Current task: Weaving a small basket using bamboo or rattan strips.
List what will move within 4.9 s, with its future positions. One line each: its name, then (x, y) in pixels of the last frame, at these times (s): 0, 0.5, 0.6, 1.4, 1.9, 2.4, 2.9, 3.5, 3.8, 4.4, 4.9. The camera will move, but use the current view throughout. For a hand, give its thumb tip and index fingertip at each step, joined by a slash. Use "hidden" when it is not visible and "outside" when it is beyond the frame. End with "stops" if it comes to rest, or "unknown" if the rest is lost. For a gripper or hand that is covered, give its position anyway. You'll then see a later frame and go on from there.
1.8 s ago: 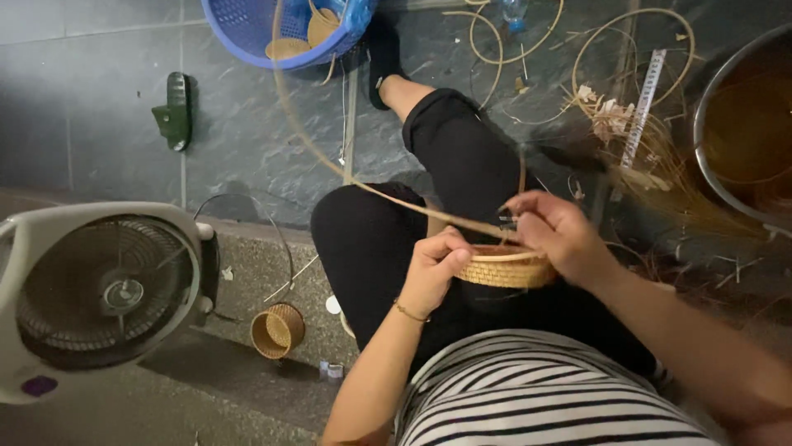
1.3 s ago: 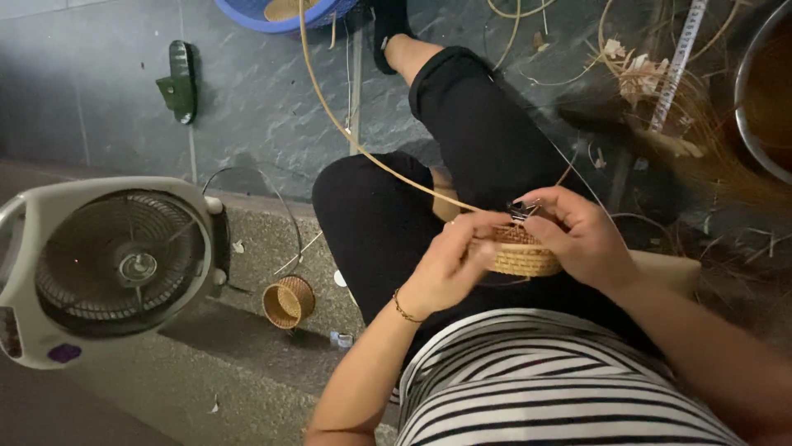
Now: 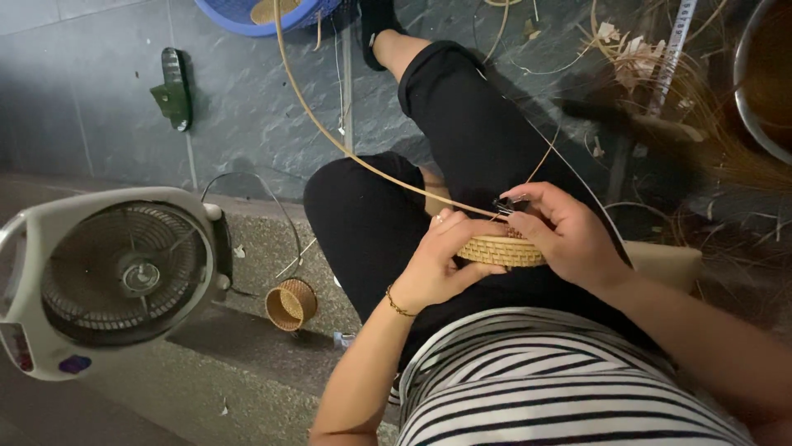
small woven rattan basket in progress: (502, 247) (503, 242) (505, 242) (503, 246) (513, 252) (511, 225) (522, 223) (523, 231) (515, 238) (517, 227) (504, 224)
long thick rattan cane: (332, 139) (327, 132) (328, 131) (316, 141) (315, 145) (308, 128) (311, 140) (315, 140) (310, 139) (305, 141) (312, 134)
thin rattan weaving strip: (543, 157) (526, 176) (528, 175) (513, 177) (527, 148) (523, 175) (569, 101) (512, 233) (494, 264) (504, 159) (515, 230)
black binder clip: (505, 207) (531, 218) (527, 219) hidden hidden hidden hidden hidden hidden hidden hidden
left hand: (501, 274)/(498, 233) (491, 262)/(495, 228) (491, 262)/(495, 227) (502, 270)/(510, 234) (509, 283)/(500, 236) (484, 220)/(485, 221) (496, 200)/(518, 211) (501, 227)/(505, 221) (492, 240)/(498, 231) (499, 218)/(504, 215) (507, 217)/(513, 214)
right hand: (513, 221)/(505, 201) (536, 207)/(524, 214) (533, 208)/(522, 216) (528, 272)/(516, 227) (512, 220)/(485, 215) (645, 132)/(633, 123) (549, 188)/(553, 175) (530, 211)/(524, 216) (530, 212)/(517, 212) (596, 144)/(588, 131) (533, 241)/(527, 228)

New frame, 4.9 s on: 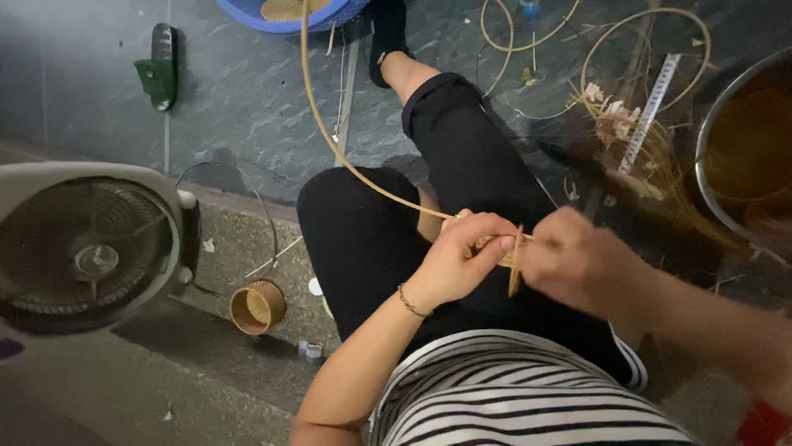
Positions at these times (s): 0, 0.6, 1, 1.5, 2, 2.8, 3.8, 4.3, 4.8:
small woven rattan basket in progress: (507, 253) (518, 274) (516, 263) (515, 262) (504, 254) (512, 256) (511, 268) (505, 256) (510, 254)
long thick rattan cane: (328, 139) (324, 144) (318, 139) (321, 141) (323, 140) (310, 134) (316, 127) (307, 130) (312, 134)
thin rattan weaving strip: (516, 260) (492, 288) (522, 214) (530, 197) (515, 241) (524, 214) (496, 285) (516, 222) (518, 192)
left hand: (513, 247)/(519, 245) (494, 271)/(504, 268) (499, 247)/(499, 251) (511, 251)/(517, 247) (505, 244)/(507, 243) (487, 255)/(494, 256) (491, 264)/(500, 255) (483, 255)/(496, 252) (502, 247)/(506, 240)
right hand: (532, 272)/(527, 259) (514, 263)/(502, 257) (617, 168)/(609, 158) (538, 253)/(543, 233) (530, 290)/(534, 278) (546, 190)/(543, 193) (517, 261)/(502, 259) (538, 204)/(531, 205) (534, 218)/(533, 208)

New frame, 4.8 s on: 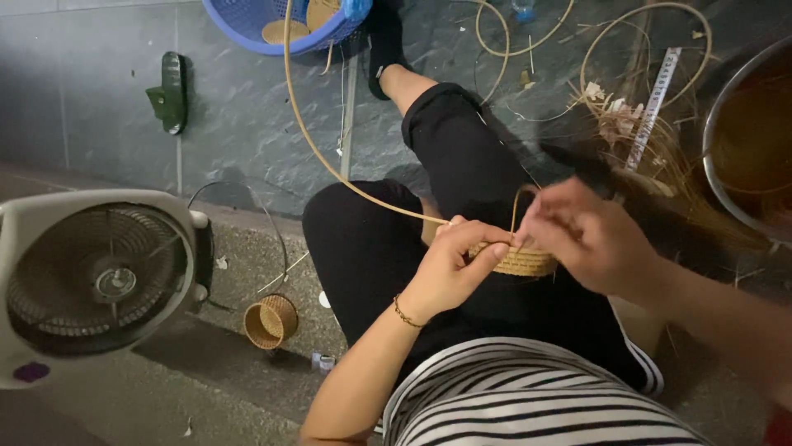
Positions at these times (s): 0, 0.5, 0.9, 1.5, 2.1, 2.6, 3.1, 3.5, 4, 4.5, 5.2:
small woven rattan basket in progress: (516, 259) (518, 275) (512, 262) (517, 269) (509, 255) (510, 258) (505, 274) (508, 266) (511, 271) (514, 255) (465, 231)
long thick rattan cane: (314, 149) (318, 141) (312, 143) (319, 157) (320, 157) (321, 150) (320, 150) (316, 152) (316, 151) (329, 150) (296, 145)
thin rattan weaving strip: (521, 196) (502, 293) (508, 241) (513, 258) (516, 275) (513, 272) (498, 280) (525, 255) (501, 265) (513, 234) hidden
left hand: (507, 252)/(512, 244) (497, 266)/(510, 259) (493, 265)/(507, 257) (507, 262)/(510, 253) (513, 276)/(517, 268) (508, 269)/(511, 263) (494, 277)/(503, 269) (492, 276)/(506, 266) (496, 264)/(508, 255) (505, 250)/(500, 248) (413, 201)/(436, 189)
right hand: (538, 222)/(538, 211) (525, 265)/(511, 262) (518, 247)/(513, 249) (521, 230)/(518, 223) (522, 318)/(529, 308) (518, 294)/(519, 280) (517, 265)/(505, 263) (536, 259)/(525, 259) (515, 267)/(513, 275) (522, 228)/(526, 222) (567, 171)/(572, 165)

